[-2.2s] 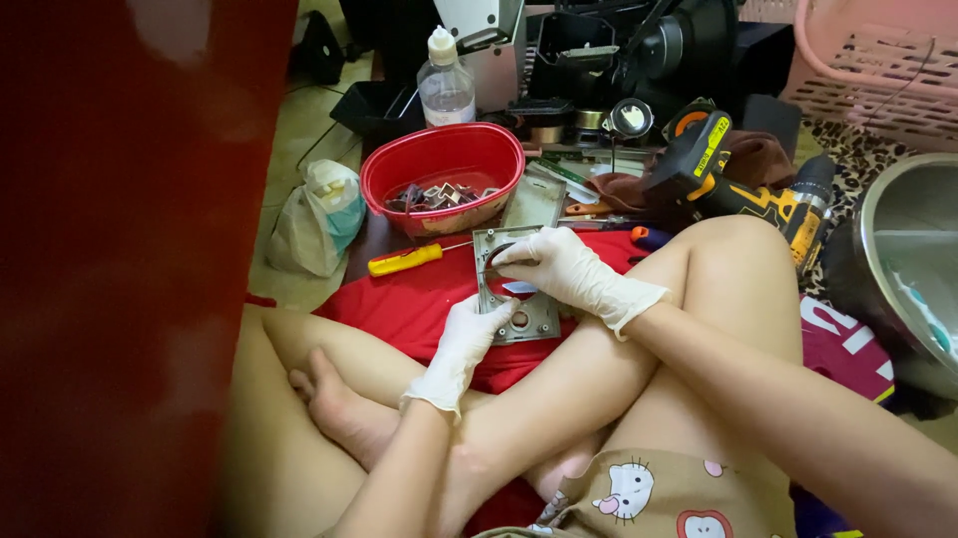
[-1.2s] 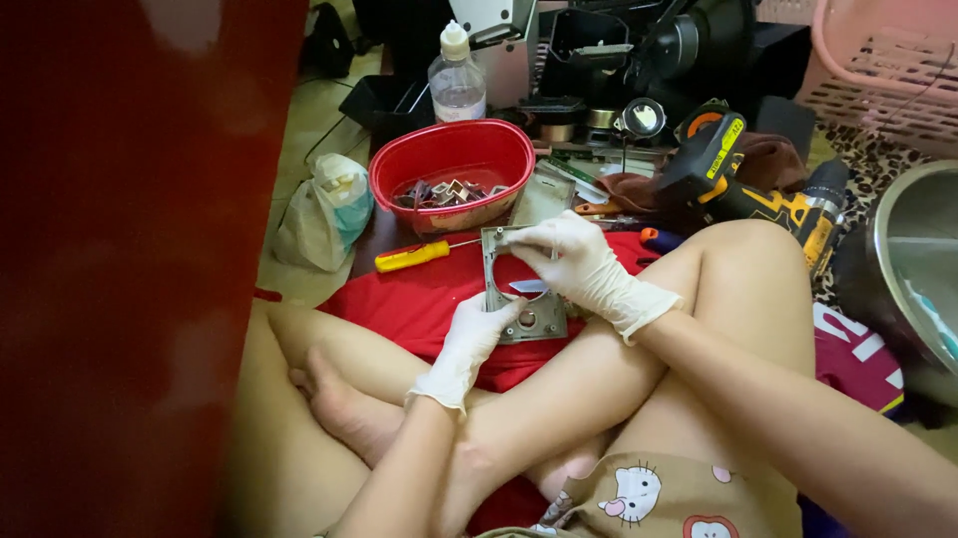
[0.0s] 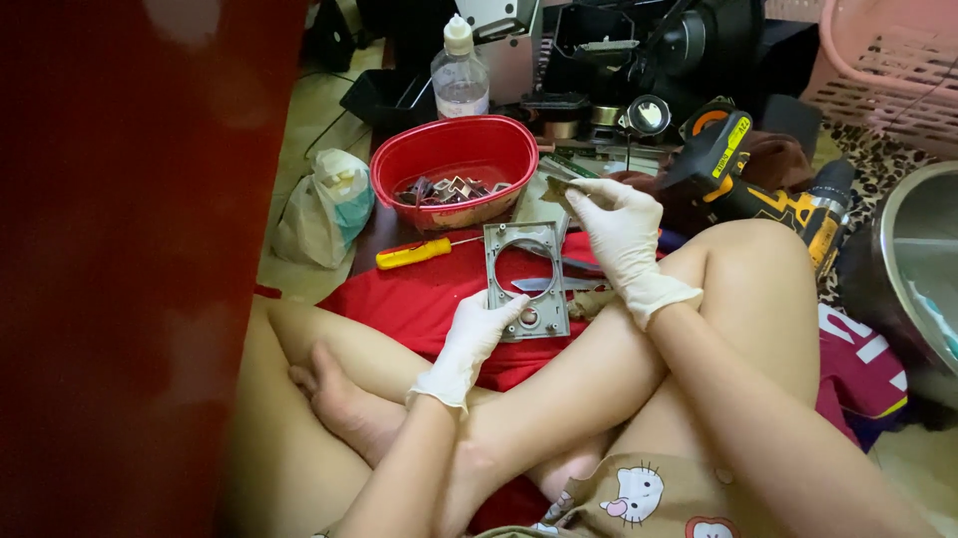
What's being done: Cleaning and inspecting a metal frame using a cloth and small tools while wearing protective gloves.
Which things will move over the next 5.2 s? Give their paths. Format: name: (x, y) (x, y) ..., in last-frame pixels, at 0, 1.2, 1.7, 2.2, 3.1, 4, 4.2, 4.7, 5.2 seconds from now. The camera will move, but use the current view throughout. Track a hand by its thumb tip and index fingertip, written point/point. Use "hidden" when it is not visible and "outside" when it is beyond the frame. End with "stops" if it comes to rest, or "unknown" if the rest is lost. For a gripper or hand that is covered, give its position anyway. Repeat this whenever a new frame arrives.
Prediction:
gray rectangular frame with round holes: (525, 281) (526, 281) (526, 281) (529, 279) (529, 276) (533, 267) stops
small olive-yellow cloth scrap: (557, 190) (546, 220) (535, 221) (536, 223) (540, 226) (547, 222) (553, 220) (551, 211) (561, 211)
left hand: (527, 297)/(522, 301) (532, 300)/(525, 300) (532, 300)/(525, 303) (529, 297)/(522, 301) (532, 295)/(523, 298) (519, 275)/(527, 290) (522, 271)/(531, 291) (528, 275)/(534, 302) (530, 279)/(503, 298)
right hand: (568, 197)/(571, 185) (554, 222)/(557, 203) (546, 224)/(541, 205) (544, 225)/(540, 205) (550, 226)/(546, 206) (568, 232)/(563, 216) (569, 227)/(567, 209) (563, 214)/(562, 197) (573, 213)/(574, 196)

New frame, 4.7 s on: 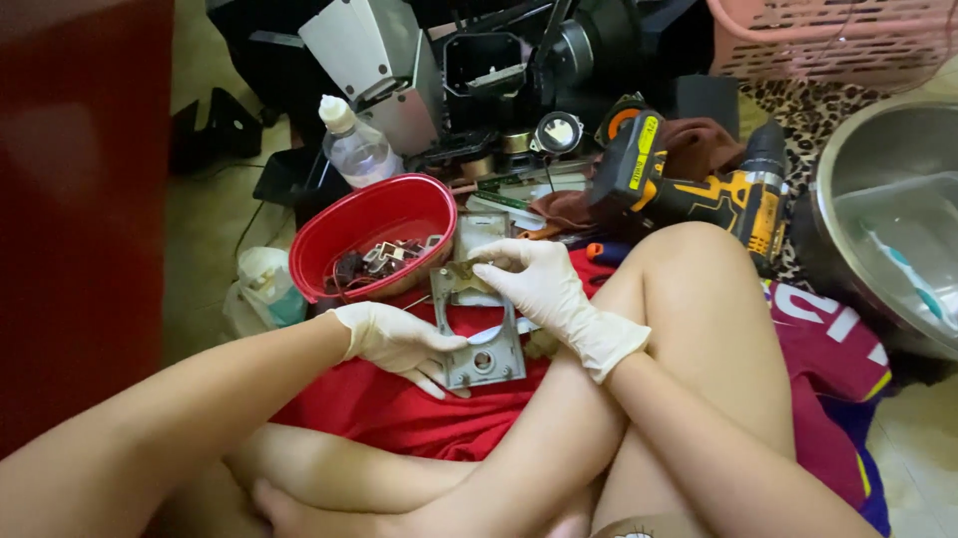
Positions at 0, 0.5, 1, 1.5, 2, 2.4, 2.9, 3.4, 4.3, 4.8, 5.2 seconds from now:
gray rectangular frame with round holes: (477, 324) (482, 320) (478, 313) (486, 318) (491, 316) (492, 322) (488, 327) (482, 325) (472, 324) (439, 335) (446, 344)
small olive-yellow cloth scrap: (465, 275) (475, 273) (495, 250) (493, 251) (480, 264) (475, 285) (462, 292) (485, 256) (484, 259) (469, 291) (467, 319)
left hand: (462, 343)/(481, 363) (471, 340)/(456, 357) (456, 329)/(454, 352) (464, 337)/(462, 352) (469, 336)/(458, 324) (475, 334)/(467, 324) (466, 336)/(457, 318) (462, 341)/(453, 326) (446, 335)/(438, 326) (380, 329)/(407, 326) (380, 325)/(415, 329)
right hand: (479, 275)/(474, 257) (488, 272)/(485, 254) (513, 249)/(509, 230) (509, 251)/(506, 234) (485, 262)/(493, 243) (486, 288)/(477, 270) (475, 291)/(468, 273) (493, 269)/(491, 253) (490, 253)/(500, 243) (460, 285)/(477, 274) (455, 318)/(468, 295)

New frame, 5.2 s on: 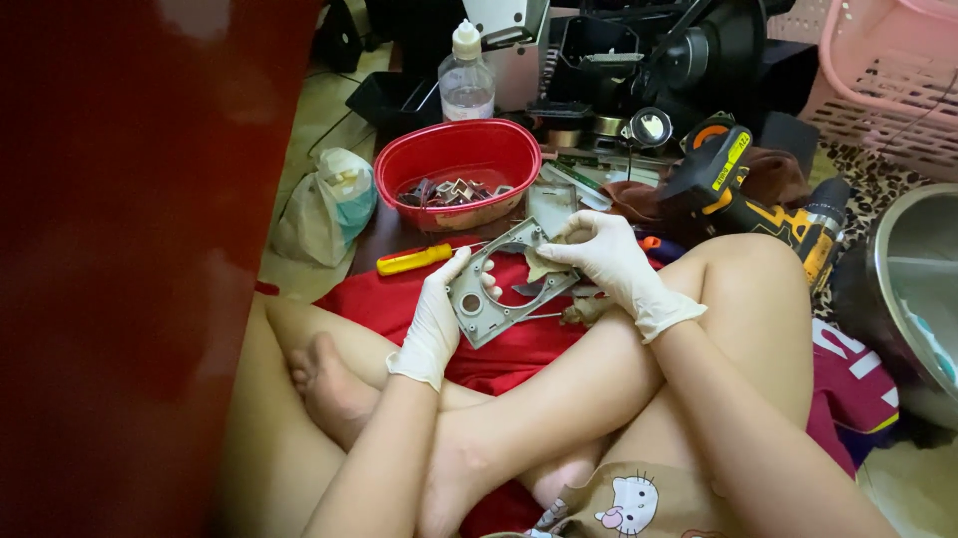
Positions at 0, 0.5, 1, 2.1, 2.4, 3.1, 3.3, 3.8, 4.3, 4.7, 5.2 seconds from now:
right hand: (536, 256)/(551, 241) (533, 252)/(540, 252) (534, 254)/(539, 252) (528, 259)/(538, 254) (530, 254)/(538, 251) (531, 257)/(538, 256) (531, 258)/(538, 257) (529, 264)/(538, 260) (529, 267)/(534, 259) (526, 262)/(542, 262) (535, 256)/(548, 256)

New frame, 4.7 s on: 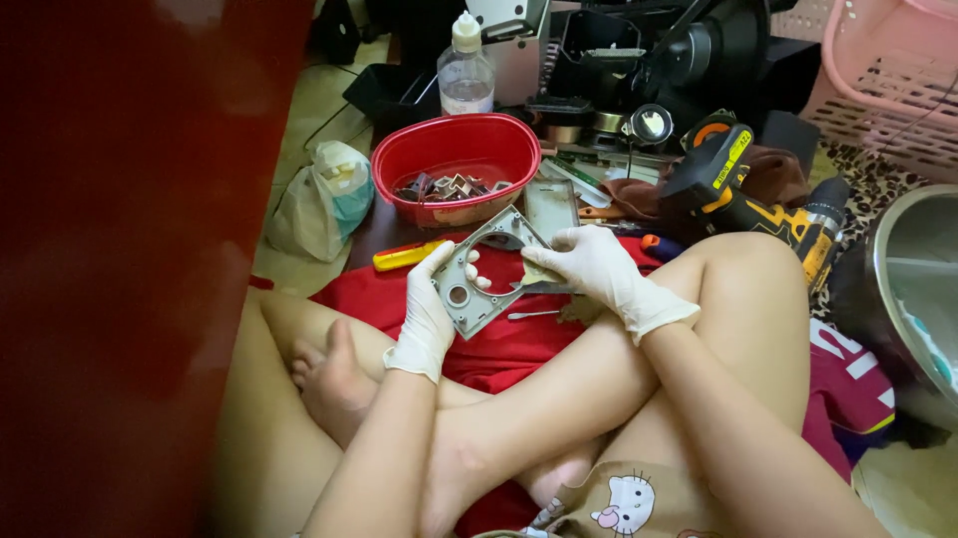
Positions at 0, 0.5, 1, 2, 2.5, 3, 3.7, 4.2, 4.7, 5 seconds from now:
gray rectangular frame with round holes: (495, 272) (497, 272) (495, 269) (519, 296) stops
small olive-yellow cloth scrap: (540, 269) (543, 269) (572, 221) (580, 225) (569, 239) (569, 245) (569, 253) (568, 247) (575, 266) (567, 247)
left hand: (444, 242)/(470, 252) (445, 244)/(470, 252) (442, 243)/(470, 251) (471, 258)/(498, 274) stops
right hand: (527, 259)/(543, 259) (535, 253)/(548, 253) (566, 209)/(571, 219) (577, 206)/(577, 233) (568, 226)/(575, 251) (562, 232)/(557, 244) (565, 236)/(536, 226) (562, 223)/(537, 224) (566, 241)/(534, 227) (562, 224)/(528, 225)

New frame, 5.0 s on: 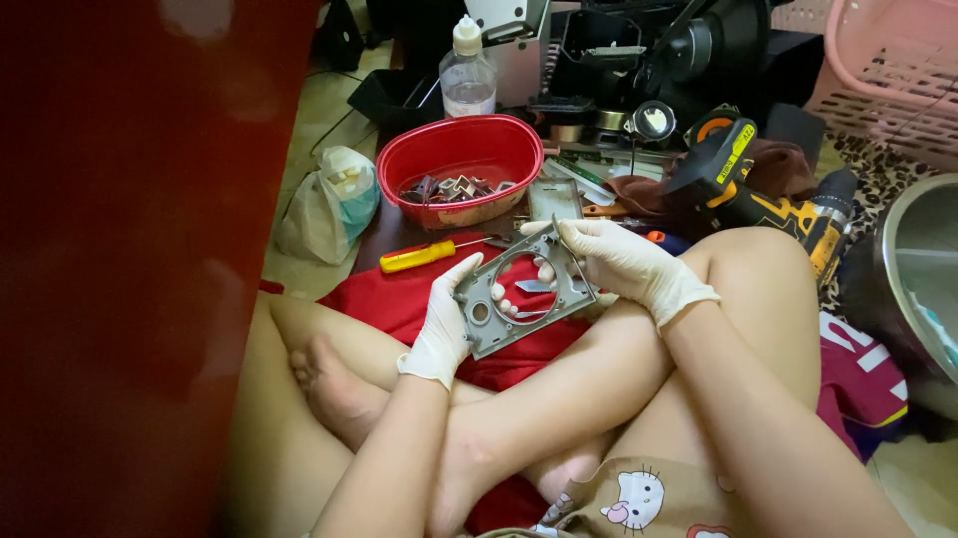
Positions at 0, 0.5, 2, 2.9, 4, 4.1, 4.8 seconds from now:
small olive-yellow cloth scrap: (567, 244) (567, 244) (573, 259) (572, 262) (570, 248) (572, 249) (575, 264)
right hand: (562, 221)/(529, 223) (561, 221)/(529, 223) (566, 240)/(530, 226) (563, 239)/(528, 225) (558, 225)/(530, 228) (560, 229)/(530, 229) (565, 237)/(529, 224)

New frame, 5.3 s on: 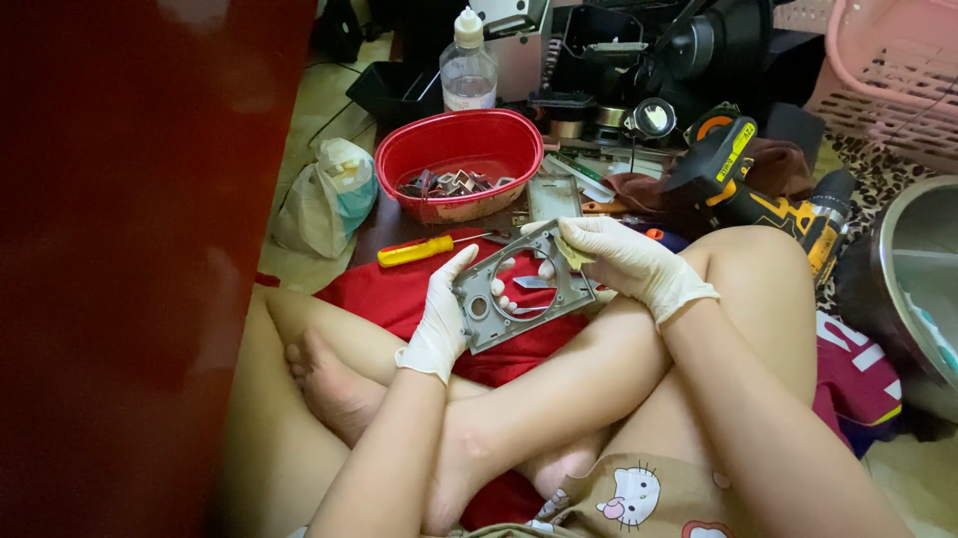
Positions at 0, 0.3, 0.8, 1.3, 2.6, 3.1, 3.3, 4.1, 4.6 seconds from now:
right hand: (559, 220)/(541, 228) (569, 213)/(562, 233) (556, 226)/(531, 224) (558, 222)/(544, 229) (554, 213)/(548, 236) (563, 219)/(556, 233) (563, 228)/(550, 236) (559, 220)/(542, 231) (567, 219)/(556, 232)

